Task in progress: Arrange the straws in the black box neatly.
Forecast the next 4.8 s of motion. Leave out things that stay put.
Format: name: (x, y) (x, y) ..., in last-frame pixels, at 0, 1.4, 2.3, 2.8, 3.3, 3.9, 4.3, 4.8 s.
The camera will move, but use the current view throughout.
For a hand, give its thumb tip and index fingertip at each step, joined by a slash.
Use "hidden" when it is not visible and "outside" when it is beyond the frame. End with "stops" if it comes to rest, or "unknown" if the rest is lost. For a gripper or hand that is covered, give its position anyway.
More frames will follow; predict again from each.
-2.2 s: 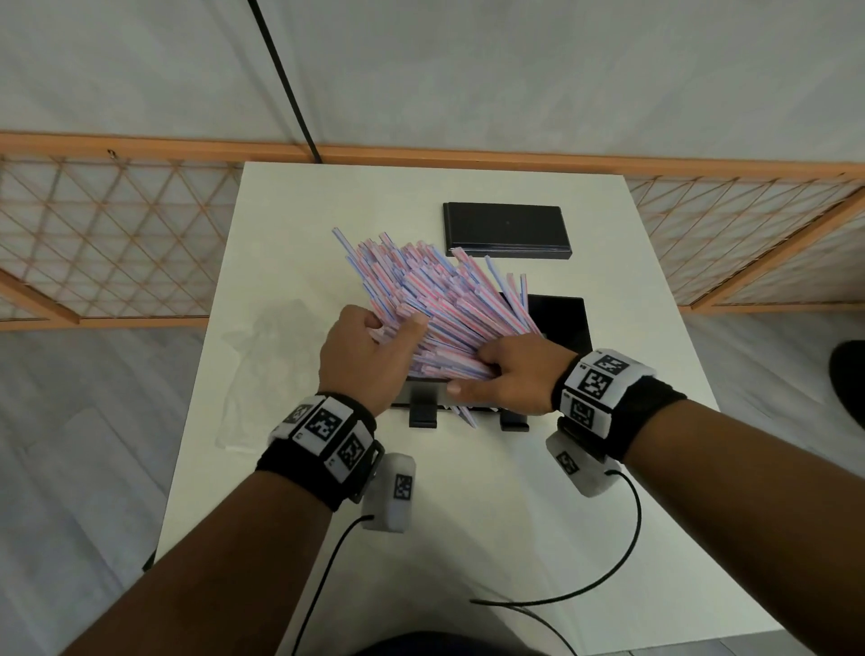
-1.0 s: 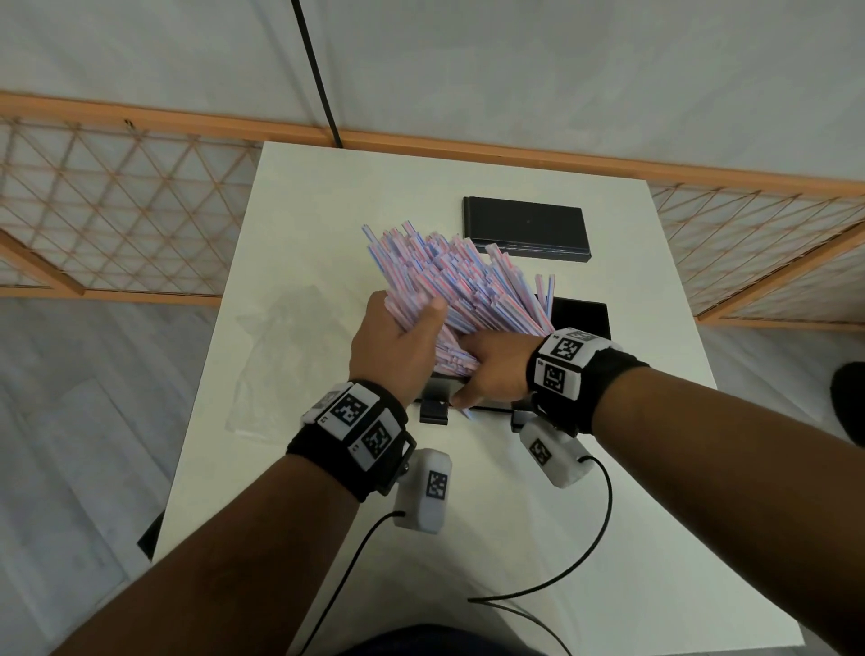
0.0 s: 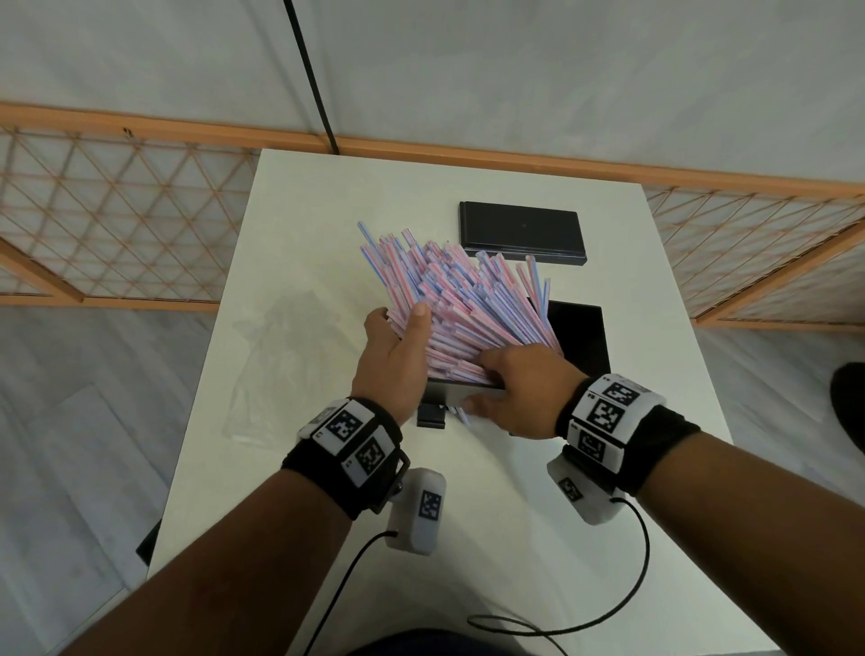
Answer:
left hand: (422, 294)/(399, 304) (443, 301)/(420, 291) (403, 282)/(412, 317) (421, 301)/(419, 317) (427, 304)/(419, 314) (446, 315)/(405, 309) (445, 320)/(419, 313) (431, 313)/(424, 324)
right hand: (460, 402)/(483, 391) (424, 399)/(427, 357) (464, 397)/(484, 392) (443, 413)/(474, 397) (466, 416)/(451, 364) (449, 410)/(459, 359) (491, 406)/(494, 371) (467, 415)/(486, 400)

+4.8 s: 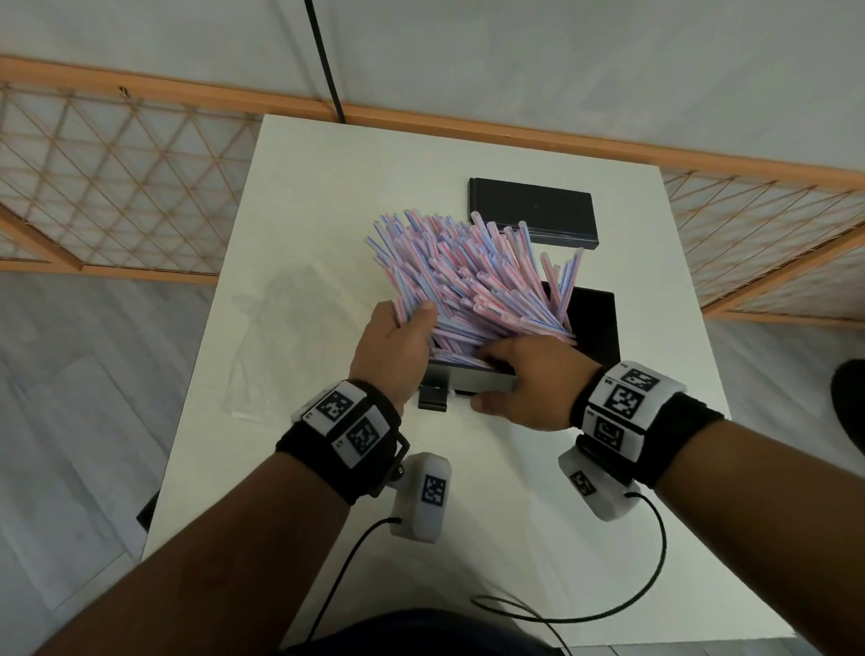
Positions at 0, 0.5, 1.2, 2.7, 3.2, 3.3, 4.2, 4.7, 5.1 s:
bundle of pink and blue straws: (470, 284) (469, 282) (475, 276) (468, 284) (467, 276) (467, 276) (471, 293) (466, 292) (454, 292)
left hand: (439, 293)/(430, 305) (425, 298)/(398, 321) (450, 282)/(431, 305) (432, 271)/(405, 292) (441, 282)/(419, 304) (432, 278)/(420, 312) (409, 263)/(396, 284) (401, 270)/(397, 292) (406, 273)/(403, 291)
right hand: (472, 399)/(491, 385) (449, 394)/(460, 364) (443, 375)/(435, 309) (449, 385)/(464, 362) (431, 379)/(429, 325) (434, 375)/(439, 331) (532, 369)/(564, 348) (520, 349)/(561, 313) (514, 338)/(519, 286)

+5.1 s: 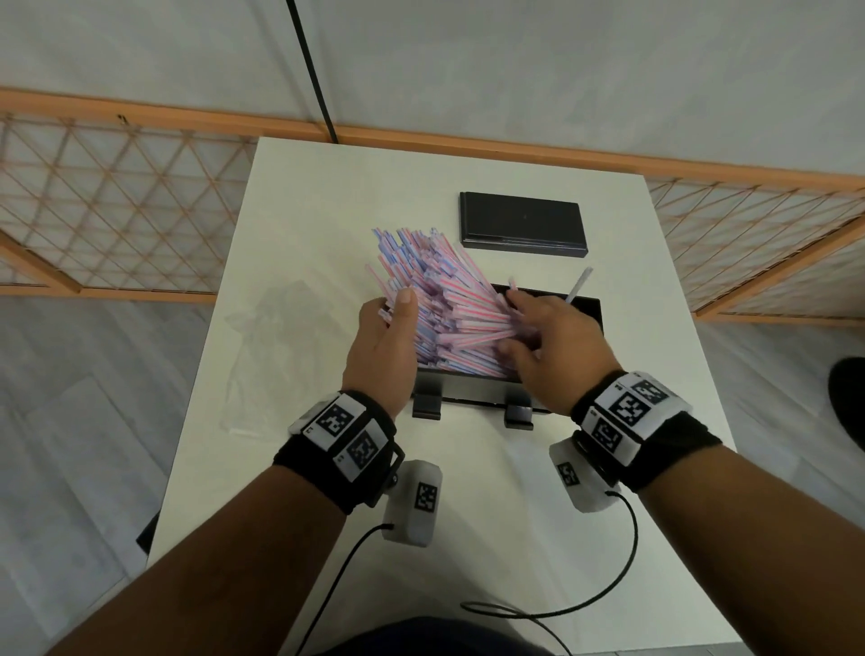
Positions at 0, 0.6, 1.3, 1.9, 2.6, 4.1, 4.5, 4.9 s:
bundle of pink and blue straws: (446, 303) (451, 306) (453, 306) (452, 306) (451, 299) (457, 293) stops
left hand: (399, 286)/(397, 303) (409, 279)/(389, 317) (399, 291)/(391, 325) (404, 287)/(395, 322) (411, 294)/(419, 329) (434, 291)/(401, 306) (458, 318)/(404, 302) (444, 311)/(403, 299)
right hand: (506, 346)/(509, 295) (541, 334)/(582, 297) (553, 306)/(547, 290) (552, 356)/(542, 318) (485, 332)/(490, 302) (458, 385)/(467, 352) (437, 392)/(444, 351) (435, 381)/(462, 366)

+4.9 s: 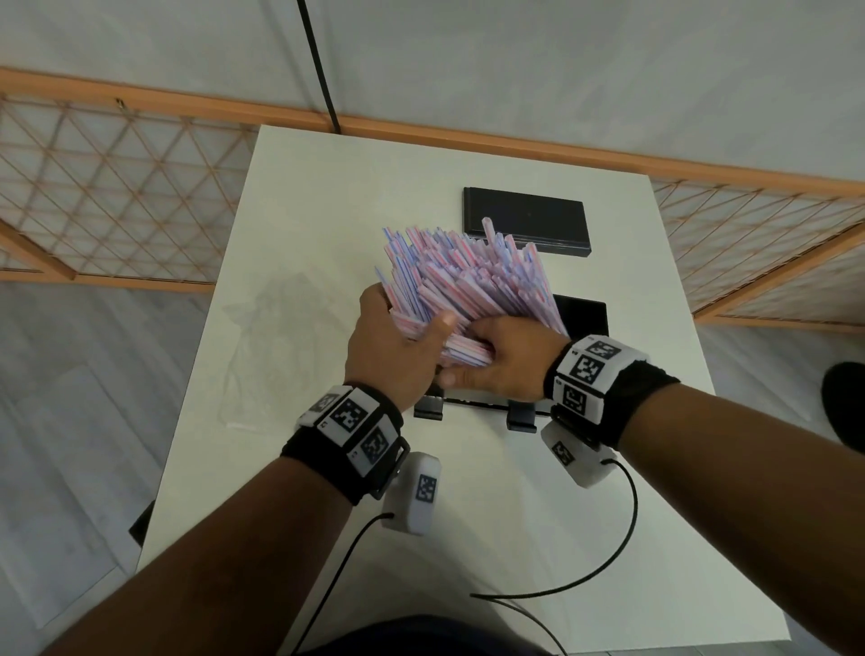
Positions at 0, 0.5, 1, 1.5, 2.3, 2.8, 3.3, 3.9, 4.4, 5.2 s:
bundle of pink and blue straws: (466, 291) (464, 307) (463, 304) (463, 298) (458, 293) (457, 290) (464, 301) (470, 311) (467, 312) (458, 304)
left hand: (447, 309)/(406, 296) (434, 313)/(406, 322) (401, 291)/(392, 332) (405, 283)/(395, 323) (413, 282)/(400, 322) (403, 272)/(394, 318) (419, 275)/(376, 306) (408, 283)/(399, 324) (411, 287)/(392, 320) (433, 269)/(430, 319)
right hand: (438, 380)/(464, 365) (521, 376)/(539, 367) (499, 361)/(512, 376) (470, 376)/(489, 365) (437, 380)/(456, 370) (438, 378)/(433, 351) (472, 382)/(484, 341) (568, 391)/(621, 399) (573, 344)/(635, 360) (503, 320)/(492, 294)

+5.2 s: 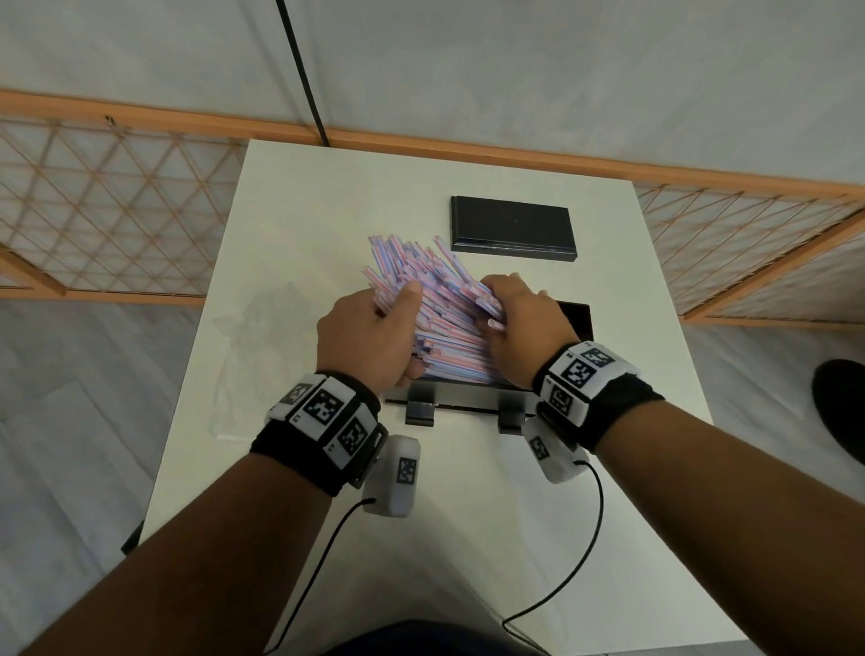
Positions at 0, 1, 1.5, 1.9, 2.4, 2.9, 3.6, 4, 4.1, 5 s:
left hand: (416, 276)/(415, 324) (385, 272)/(384, 316) (406, 285)/(398, 336) (380, 278)/(379, 293) (395, 279)/(383, 282) (405, 286)/(383, 281) (425, 300)/(415, 287) (415, 298)/(404, 271) (405, 297)/(392, 268) (405, 266)/(369, 276)
right hand: (488, 325)/(477, 299) (504, 330)/(533, 301) (491, 291)/(485, 297) (473, 310)/(494, 320) (456, 399)/(477, 361) (437, 376)/(467, 370) (416, 379)/(422, 339) (420, 370)/(436, 336) (424, 371)/(455, 361) (459, 401)/(466, 381)

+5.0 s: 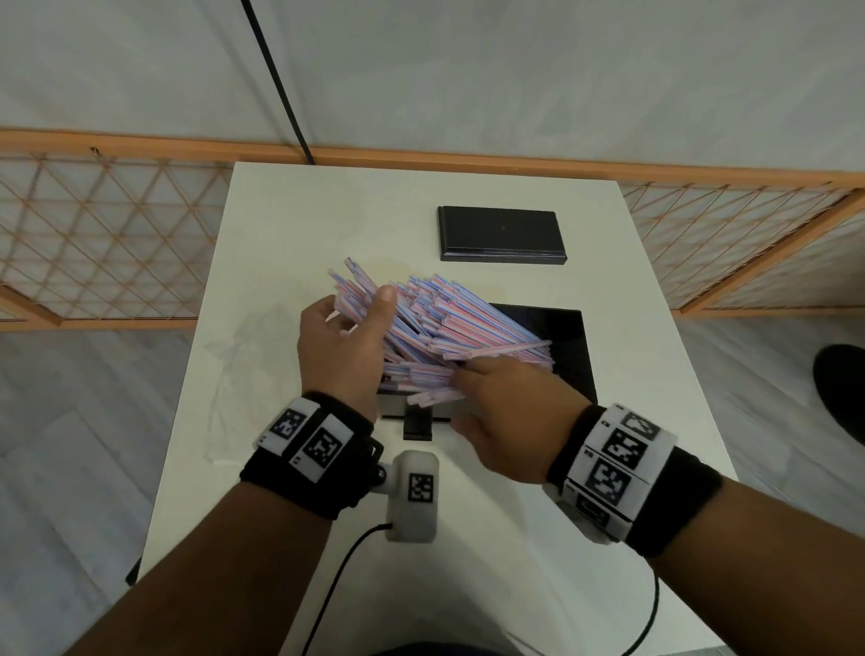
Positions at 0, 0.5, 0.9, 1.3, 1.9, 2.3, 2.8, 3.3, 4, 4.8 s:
left hand: (390, 283)/(356, 294) (394, 298)/(383, 343) (410, 295)/(402, 346) (401, 292)/(379, 354) (380, 297)/(365, 355) (374, 301)/(374, 352) (392, 291)/(374, 298) (415, 318)/(386, 313) (411, 283)/(386, 295) (388, 268)/(362, 303)
right hand: (452, 415)/(460, 393) (471, 395)/(484, 361) (447, 380)/(471, 359) (467, 382)/(491, 362) (469, 383)/(488, 371) (459, 377)/(481, 368) (456, 389)/(477, 370) (460, 380)/(492, 368) (462, 386)/(488, 329) (477, 370)/(507, 340)

